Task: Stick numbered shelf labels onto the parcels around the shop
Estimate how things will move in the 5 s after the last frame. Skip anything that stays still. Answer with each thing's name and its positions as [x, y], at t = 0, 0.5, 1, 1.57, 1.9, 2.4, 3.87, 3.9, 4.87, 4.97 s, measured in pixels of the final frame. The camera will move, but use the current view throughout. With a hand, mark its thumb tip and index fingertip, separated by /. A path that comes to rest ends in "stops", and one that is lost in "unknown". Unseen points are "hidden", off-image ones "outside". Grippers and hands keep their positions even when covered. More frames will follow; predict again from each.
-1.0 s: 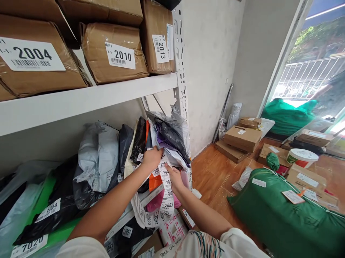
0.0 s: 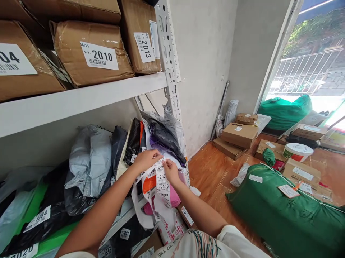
strip of numbered labels: [163, 186] [161, 185] [166, 189] [174, 177] [163, 173] [163, 180] [167, 171] [167, 170] [165, 168] [164, 167]
left hand: [160, 156]/[159, 156] [158, 158]/[158, 157] [158, 159]/[158, 157] [154, 152]/[156, 154] [151, 151]/[154, 154] [156, 149]/[154, 149] [160, 145]/[161, 143] [159, 146]/[159, 144] unknown
right hand: [162, 160]/[162, 165] [162, 163]/[164, 169] [164, 173]/[163, 173] [172, 162]/[169, 161] [158, 151]/[157, 153] [158, 150]/[159, 155] [164, 153]/[165, 156] [164, 151]/[166, 155] [160, 144]/[162, 148] [159, 145]/[162, 148]

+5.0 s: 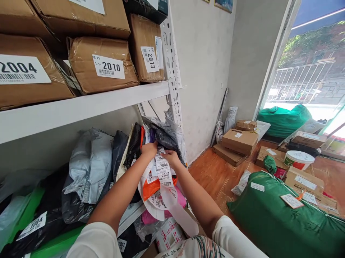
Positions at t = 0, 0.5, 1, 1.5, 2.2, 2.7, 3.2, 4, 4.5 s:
strip of numbered labels: [164, 173] [173, 183] [165, 176] [167, 178] [179, 191] [170, 208] [171, 217] [170, 233] [166, 244]
white number sticker 2003: hidden hidden hidden hidden [217, 181] [189, 183] [189, 195] [191, 193] [170, 222]
left hand: [157, 146]/[157, 145] [160, 146]/[161, 139] [158, 148]/[157, 150] [159, 148]/[157, 147] [151, 169]/[147, 164] [151, 163]/[146, 157] [149, 164]/[147, 166] [145, 206]/[143, 204] [156, 234]/[158, 231]
right hand: [160, 151]/[163, 154] [176, 168]/[177, 166] [163, 151]/[162, 154] [163, 152]/[166, 158] [214, 186]/[212, 182] [189, 191]/[187, 186] [189, 203]/[185, 199] [191, 199]/[188, 196] [173, 222]/[172, 224]

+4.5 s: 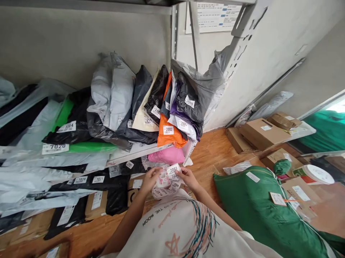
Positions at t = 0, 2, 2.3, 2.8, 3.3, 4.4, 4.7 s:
strip of numbered labels: [166, 182] hidden [190, 205] [194, 205] [193, 202] [185, 194] [185, 200]
white number sticker 2003: [174, 170] [168, 152] stops
white number sticker 2007: hidden hidden hidden [193, 202] [192, 200] [183, 191] [182, 197]
right hand: [177, 172]/[176, 173] [176, 150]/[176, 150] [174, 149]/[177, 147] [179, 166]/[177, 162] [183, 172]/[182, 170] unknown

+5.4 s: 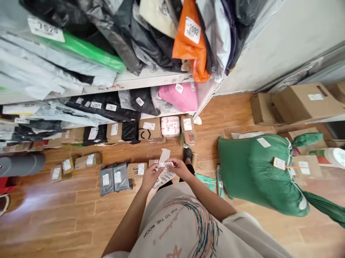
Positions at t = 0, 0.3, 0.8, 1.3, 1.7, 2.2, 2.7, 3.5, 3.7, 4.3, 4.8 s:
strip of numbered labels: [164, 173] [146, 207] [141, 248] [133, 217] [139, 198] [133, 199] [132, 200] [136, 202] [135, 203] stops
white number sticker 2006: hidden hidden [140, 233] [135, 206] [148, 185] [151, 181] hidden hidden hidden hidden hidden
white number sticker 2007: [167, 181] [158, 205] [140, 246] [140, 207] [140, 195] [135, 194] [134, 192] [145, 172] [145, 171] [144, 164] [150, 172]
left hand: [164, 168]/[164, 168] [147, 207]/[149, 203] [140, 238]/[140, 241] [135, 209]/[135, 212] [139, 196]/[139, 198] [134, 195]/[135, 196] [134, 193]/[135, 193] [137, 197]/[137, 198] [137, 197]/[137, 199] [135, 196]/[136, 198] [134, 195]/[135, 197]
right hand: [168, 167]/[167, 163] [149, 208]/[152, 204] [143, 232]/[145, 229] [135, 206]/[138, 205] [149, 185]/[151, 185] [151, 180]/[153, 181] [134, 194]/[135, 192] [145, 172]/[146, 172] [145, 172]/[147, 171] [145, 164]/[146, 164] [150, 170]/[150, 170]

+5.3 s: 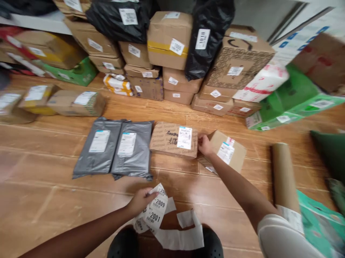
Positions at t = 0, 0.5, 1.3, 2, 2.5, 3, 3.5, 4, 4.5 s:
strip of numbered labels: [155, 213] [136, 210] [111, 209] [109, 210] [104, 212] [88, 213] [68, 210] [75, 204] [73, 206]
white number sticker 2008: [161, 191] [140, 187] [119, 189] hidden hidden hidden hidden hidden hidden
white number sticker 2009: [159, 204] [140, 200] [113, 201] [117, 192] [111, 191] [95, 192] [71, 194] [86, 179] [87, 178]
left hand: [158, 193]/[157, 198] [133, 194]/[136, 195] [115, 188]/[116, 193] [113, 195]/[115, 196] [105, 194]/[110, 194] [94, 192]/[96, 196] [73, 197]/[76, 198] [73, 198]/[78, 196] [70, 198]/[73, 200]
right hand: [197, 143]/[199, 139] [138, 189]/[135, 187] [120, 190]/[122, 189] [132, 175]/[135, 178] unknown

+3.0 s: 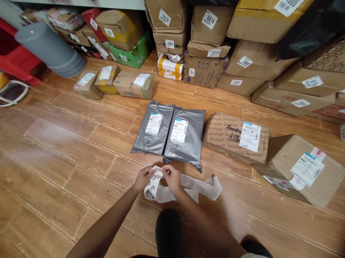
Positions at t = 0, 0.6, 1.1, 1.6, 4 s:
strip of numbered labels: [153, 186] [136, 178] [139, 174] [137, 175] [329, 194]
small taped cardboard box: [302, 171] [302, 171] [302, 171] [302, 171] [310, 176]
white number sticker 2009: [156, 170] [137, 165] [145, 155] [146, 154] hidden
left hand: [157, 170]/[156, 173] [139, 168]/[139, 169] [138, 169]/[139, 167] [135, 168]/[135, 170] outside/[320, 161]
right hand: [162, 170]/[161, 169] [141, 162]/[140, 163] [149, 152]/[149, 153] [151, 153]/[150, 153] outside

